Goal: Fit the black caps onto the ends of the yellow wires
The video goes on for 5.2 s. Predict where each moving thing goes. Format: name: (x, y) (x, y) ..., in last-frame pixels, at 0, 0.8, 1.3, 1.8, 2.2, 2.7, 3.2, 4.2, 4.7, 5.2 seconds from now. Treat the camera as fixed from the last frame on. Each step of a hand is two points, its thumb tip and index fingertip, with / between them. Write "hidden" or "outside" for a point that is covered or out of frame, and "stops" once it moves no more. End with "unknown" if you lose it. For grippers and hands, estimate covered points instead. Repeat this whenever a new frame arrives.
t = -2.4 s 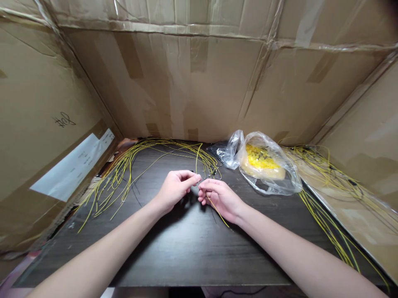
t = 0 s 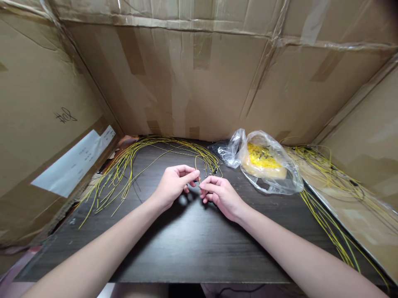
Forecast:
thin yellow wire: (200, 180) (201, 181) (201, 182) (198, 177) (197, 176) (198, 176) (201, 176) (205, 182) (205, 184) (207, 176)
left hand: (201, 172)/(199, 176) (203, 174)/(201, 180) (203, 175)/(201, 181) (199, 169)/(197, 172) (197, 166)/(195, 171) (197, 166)/(195, 171) (193, 174)/(194, 167) (205, 190)/(203, 193) (204, 192)/(201, 195) (199, 186)/(196, 190)
right hand: (201, 187)/(203, 188) (202, 184)/(203, 187) (203, 184)/(203, 186) (202, 185)/(202, 187) (201, 185)/(202, 187) (202, 184)/(203, 187) (204, 183)/(206, 186) (207, 189)/(208, 190) (208, 192)/(208, 194) (214, 184)/(214, 187)

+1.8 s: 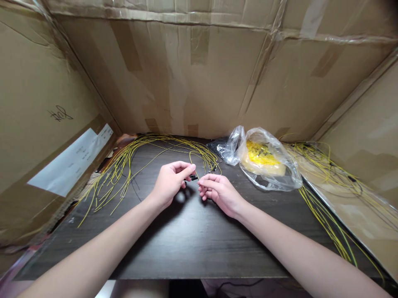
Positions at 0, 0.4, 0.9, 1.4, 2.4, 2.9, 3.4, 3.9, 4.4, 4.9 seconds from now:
thin yellow wire: (197, 175) (196, 174) (196, 174) (199, 174) (204, 180) (203, 181) (206, 174) (202, 183) stops
left hand: (198, 166)/(195, 170) (195, 164)/(194, 169) (196, 164)/(193, 169) (192, 172)/(192, 165) (203, 187)/(201, 190) (202, 190)/(200, 193) (198, 183)/(194, 187) (200, 187)/(197, 191) stops
right hand: (200, 183)/(200, 185) (200, 183)/(200, 185) (200, 182)/(202, 184) (203, 181)/(205, 184) (206, 187)/(206, 188) (206, 190)/(207, 191) (213, 182)/(213, 185) (205, 189)/(206, 193) (205, 190)/(207, 195) (205, 192)/(208, 196)

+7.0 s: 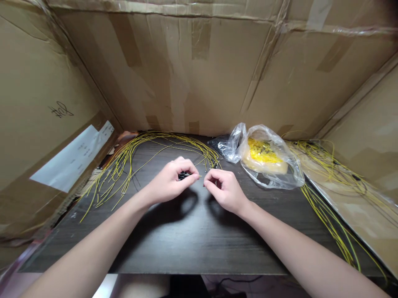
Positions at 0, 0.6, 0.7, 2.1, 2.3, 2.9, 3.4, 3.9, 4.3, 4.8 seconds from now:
thin yellow wire: (202, 173) (196, 153) (196, 154) hidden hidden hidden hidden hidden hidden hidden
thin yellow wire: hidden hidden hidden hidden hidden (203, 165) (203, 171) (202, 173) (202, 174) (201, 176)
pile of black caps: (185, 175) (185, 175) (185, 175) (199, 185) stops
small black cap: hidden hidden hidden hidden (216, 160) (211, 163) (204, 172) (202, 174) (202, 175) (200, 178)
left hand: (198, 176)/(197, 182) (178, 157)/(181, 158) (178, 158)/(179, 160) (201, 170)/(201, 173) (199, 168)/(198, 173) (198, 167)/(197, 174) (202, 175)/(201, 181) (199, 176)/(198, 182) (200, 178)/(200, 185) (200, 180)/(199, 188)
right hand: (206, 183)/(207, 190) (224, 163)/(221, 166) (225, 162)/(221, 165) (216, 166)/(215, 167) (218, 161)/(217, 162) (214, 162)/(211, 160) (205, 170)/(204, 172) (204, 172)/(203, 174) (204, 173)/(205, 178) (201, 176)/(202, 182)

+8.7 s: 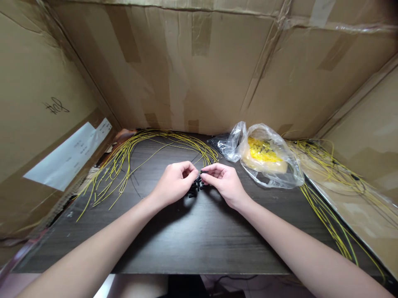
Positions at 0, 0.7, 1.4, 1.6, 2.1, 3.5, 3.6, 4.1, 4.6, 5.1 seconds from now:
left hand: (199, 172)/(196, 180) (199, 173)/(198, 180) (200, 175)/(197, 181) (199, 175)/(196, 181) (196, 169)/(195, 170) (201, 170)/(201, 168) stops
right hand: (201, 177)/(202, 172) (200, 178)/(201, 174) (198, 179)/(200, 178) (199, 178)/(200, 176) (202, 174)/(203, 174) (206, 173)/(205, 176) (206, 173)/(205, 176) (207, 175)/(206, 176) (206, 177)/(205, 179) (206, 177)/(206, 180)

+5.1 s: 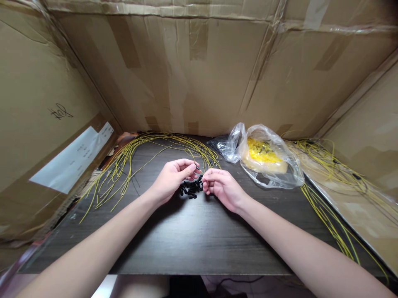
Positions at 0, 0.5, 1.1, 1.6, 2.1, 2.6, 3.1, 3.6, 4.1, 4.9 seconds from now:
thin yellow wire: (199, 171) (196, 167) (200, 173) (201, 174) (198, 174) (201, 178) (202, 176) (197, 174) (200, 176) (201, 178)
left hand: (199, 166)/(199, 167) (193, 161)/(194, 162) (201, 169)/(200, 170) (202, 173)/(201, 173) (196, 166)/(196, 168) (201, 172)/(200, 173) (202, 174)/(202, 175) (197, 169)/(197, 170) (199, 170)/(200, 171) (201, 171)/(201, 172)
right hand: (205, 179)/(205, 181) (205, 179)/(205, 181) (205, 174)/(201, 180) (203, 179)/(204, 185) (204, 182)/(205, 188) (201, 179)/(202, 185) (204, 181)/(205, 187) (205, 187)/(207, 192) (202, 179)/(203, 184) (204, 186)/(206, 189)

